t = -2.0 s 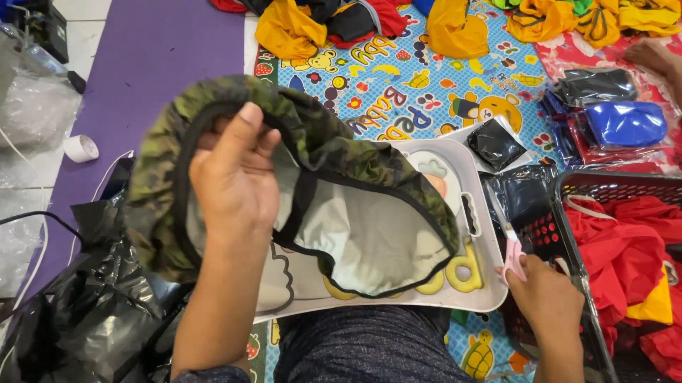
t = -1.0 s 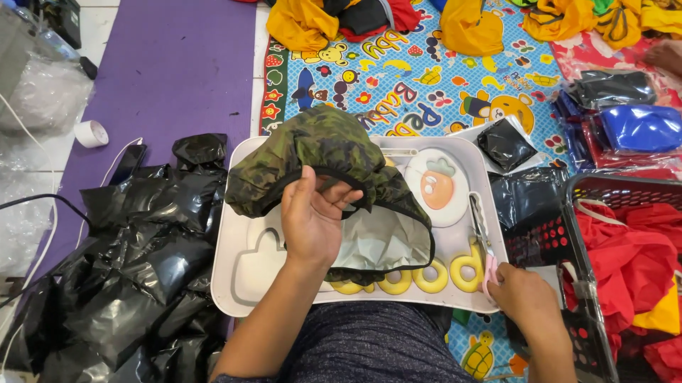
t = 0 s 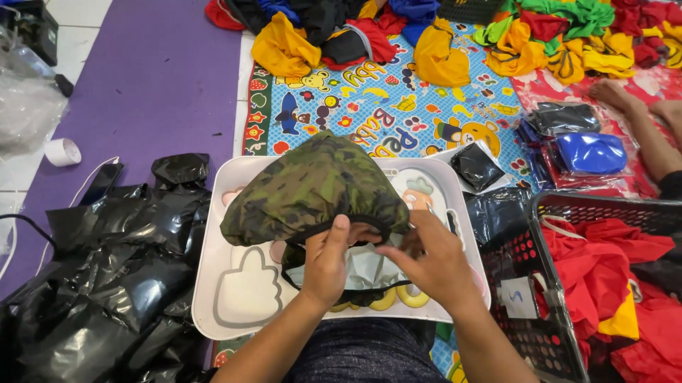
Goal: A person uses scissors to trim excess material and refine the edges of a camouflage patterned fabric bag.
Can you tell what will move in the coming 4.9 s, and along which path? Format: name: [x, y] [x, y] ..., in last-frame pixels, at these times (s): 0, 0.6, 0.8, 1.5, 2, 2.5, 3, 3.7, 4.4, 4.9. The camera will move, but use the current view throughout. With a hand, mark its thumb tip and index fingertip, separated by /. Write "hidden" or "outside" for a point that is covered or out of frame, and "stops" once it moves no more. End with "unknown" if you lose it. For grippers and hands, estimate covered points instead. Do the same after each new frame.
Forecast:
camouflage fabric bag: [320, 207] [293, 127] [328, 173] [337, 185] [336, 189] [346, 197] [361, 205] stops
left hand: [339, 221]/[374, 226] [148, 57]/[188, 39] [248, 129]/[304, 129] [270, 154]/[322, 159] [274, 168]/[334, 173] [372, 267]/[378, 256] [337, 194]/[341, 205] [355, 219]/[356, 215] [312, 193]/[325, 204] [298, 183]/[290, 204]
right hand: [379, 245]/[397, 216] [400, 156]/[404, 149] [388, 190]/[431, 154] [435, 197]/[430, 182] [377, 217]/[402, 184] [388, 201]/[386, 199] [398, 204]/[390, 212] [389, 223]/[387, 218] [419, 208]/[418, 214] [428, 208]/[430, 212]

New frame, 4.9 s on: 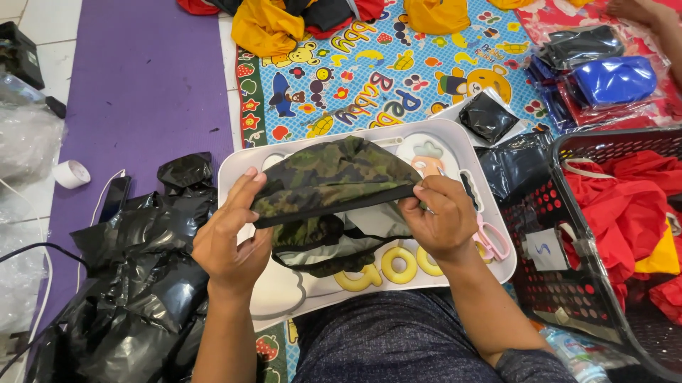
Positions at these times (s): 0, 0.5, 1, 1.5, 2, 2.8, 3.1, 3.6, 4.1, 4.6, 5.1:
camouflage fabric bag: [336, 197] [344, 196] [342, 193] [342, 186] [334, 185] [280, 209] [284, 204] [294, 204] [301, 205] [305, 199] [306, 195]
left hand: [263, 190]/[258, 215] [300, 188]/[252, 182] [315, 219]/[304, 187] [308, 196]/[285, 164] [290, 178]/[266, 157] [363, 190]/[349, 185] [370, 170]/[360, 167] [334, 145]/[323, 177] [408, 179]/[380, 220] [339, 142]/[350, 167] [349, 150]/[337, 204]
right hand: [414, 184]/[417, 187] [411, 197]/[417, 202] [390, 206]/[398, 209] [389, 202]/[395, 203] [392, 201]/[394, 204] [372, 204]/[385, 200] [384, 206]/[403, 197] [426, 208]/[423, 206] [412, 201]/[425, 188] [448, 203]/[446, 204] [423, 214]/[435, 207]

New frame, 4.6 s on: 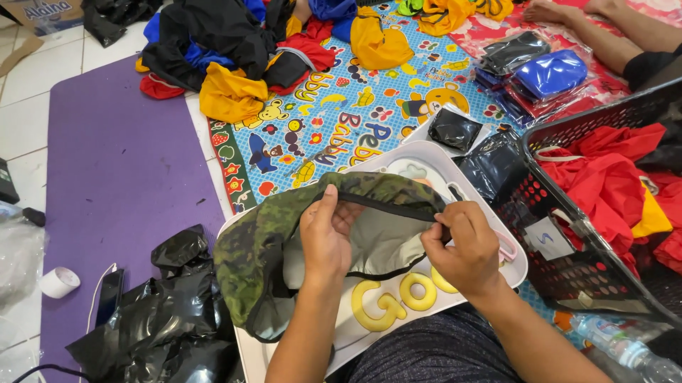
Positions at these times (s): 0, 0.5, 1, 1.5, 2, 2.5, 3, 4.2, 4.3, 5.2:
camouflage fabric bag: [309, 243] [309, 239] [310, 238] [336, 234] [333, 234] [330, 220] [330, 222] [302, 233] [300, 238] [294, 239]
left hand: [330, 184]/[344, 204] [340, 190]/[338, 241] [353, 198]/[368, 231] [304, 183]/[322, 208] [306, 188]/[336, 195] [254, 191]/[293, 197] [230, 200]/[267, 204] [349, 213]/[308, 208] [341, 210]/[331, 220] [290, 203]/[279, 190]
right hand: [440, 219]/[438, 220] [420, 234]/[429, 225] [389, 232]/[395, 214] [453, 207]/[449, 210] [417, 224]/[419, 218] [468, 206]/[466, 208] [475, 213]/[471, 214] [379, 241]/[378, 229] [372, 242]/[373, 231] [513, 210]/[492, 206]

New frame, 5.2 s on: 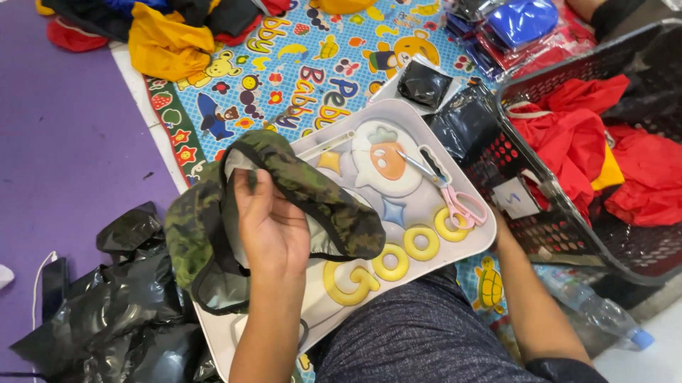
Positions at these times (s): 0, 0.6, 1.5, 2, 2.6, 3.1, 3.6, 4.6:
camouflage fabric bag: [266, 218] [281, 216] [289, 215] [288, 216] [294, 210] [294, 217] [284, 219] [285, 219]
small green pad: hidden hidden [512, 153] [379, 158] [400, 133] [383, 152] [357, 171] [358, 175]
left hand: [258, 177]/[244, 161] [287, 168]/[285, 176] [301, 172]/[278, 160] [332, 175]/[280, 170] [353, 202]/[316, 177] [359, 182]/[337, 153] [358, 185]/[336, 158] [343, 195]/[317, 150]
right hand: [491, 172]/[469, 168] [486, 184]/[479, 178] [515, 155]/[524, 140] [364, 162]/[362, 168] [385, 134]/[383, 144] [366, 162]/[369, 169] [349, 172]/[350, 159] [374, 165]/[347, 167]

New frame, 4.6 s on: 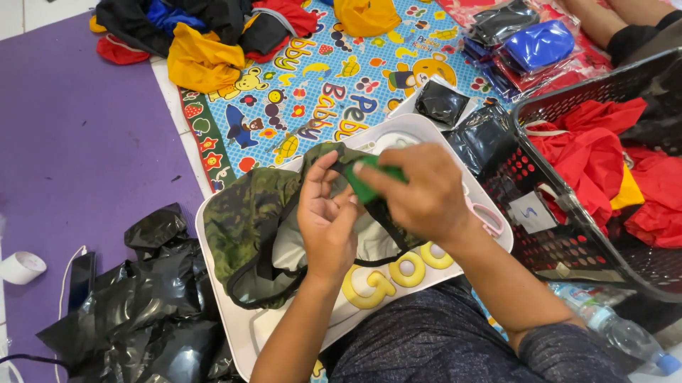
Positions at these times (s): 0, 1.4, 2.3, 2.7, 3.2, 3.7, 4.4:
camouflage fabric bag: [298, 221] [331, 213] [327, 201] [330, 196] [343, 213] [356, 258] [345, 237]
pink-handled scissors: [477, 211] [477, 211] [477, 211] [477, 211] [477, 211] [482, 203] [484, 198]
small green pad: [370, 179] [460, 171] [444, 130] [434, 119] [472, 153] [421, 148] [409, 172]
left hand: [354, 201]/[330, 158] [276, 231]/[280, 208] [291, 219]/[271, 196] [309, 221]/[310, 198] [290, 213]/[287, 197] [287, 271]/[302, 258] [272, 223]/[261, 185]
right hand: [385, 169]/[359, 171] [424, 157]/[426, 161] [401, 124]/[404, 123] [391, 118]/[395, 116] [453, 160]/[452, 153] [398, 155]/[402, 139] [459, 220]/[468, 211]

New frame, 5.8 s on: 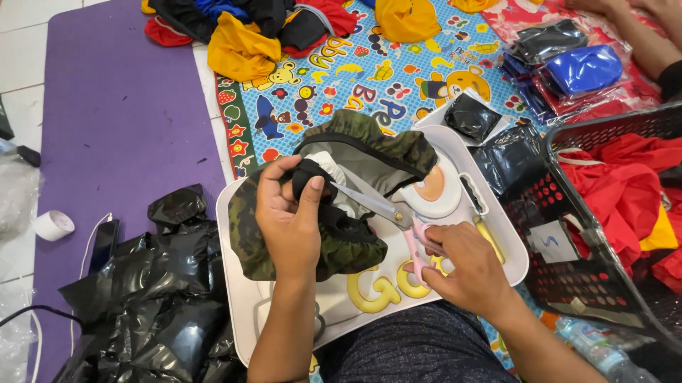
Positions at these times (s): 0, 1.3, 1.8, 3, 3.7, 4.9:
camouflage fabric bag: [325, 197] [328, 199] [319, 203] [314, 211] [321, 206] [324, 207]
pink-handled scissors: [403, 219] [402, 217] [397, 226] [381, 224] [403, 223] [398, 222]
left hand: [319, 182]/[297, 161] [336, 192]/[317, 172] [330, 190]/[312, 171] [329, 195]/[308, 175] [328, 190]/[304, 172] [337, 199]/[329, 173]
right hand: [424, 265]/[427, 236] [425, 262]/[425, 237] [420, 274]/[428, 246] [418, 266]/[419, 239] [421, 264]/[435, 238] [456, 250]/[456, 225]

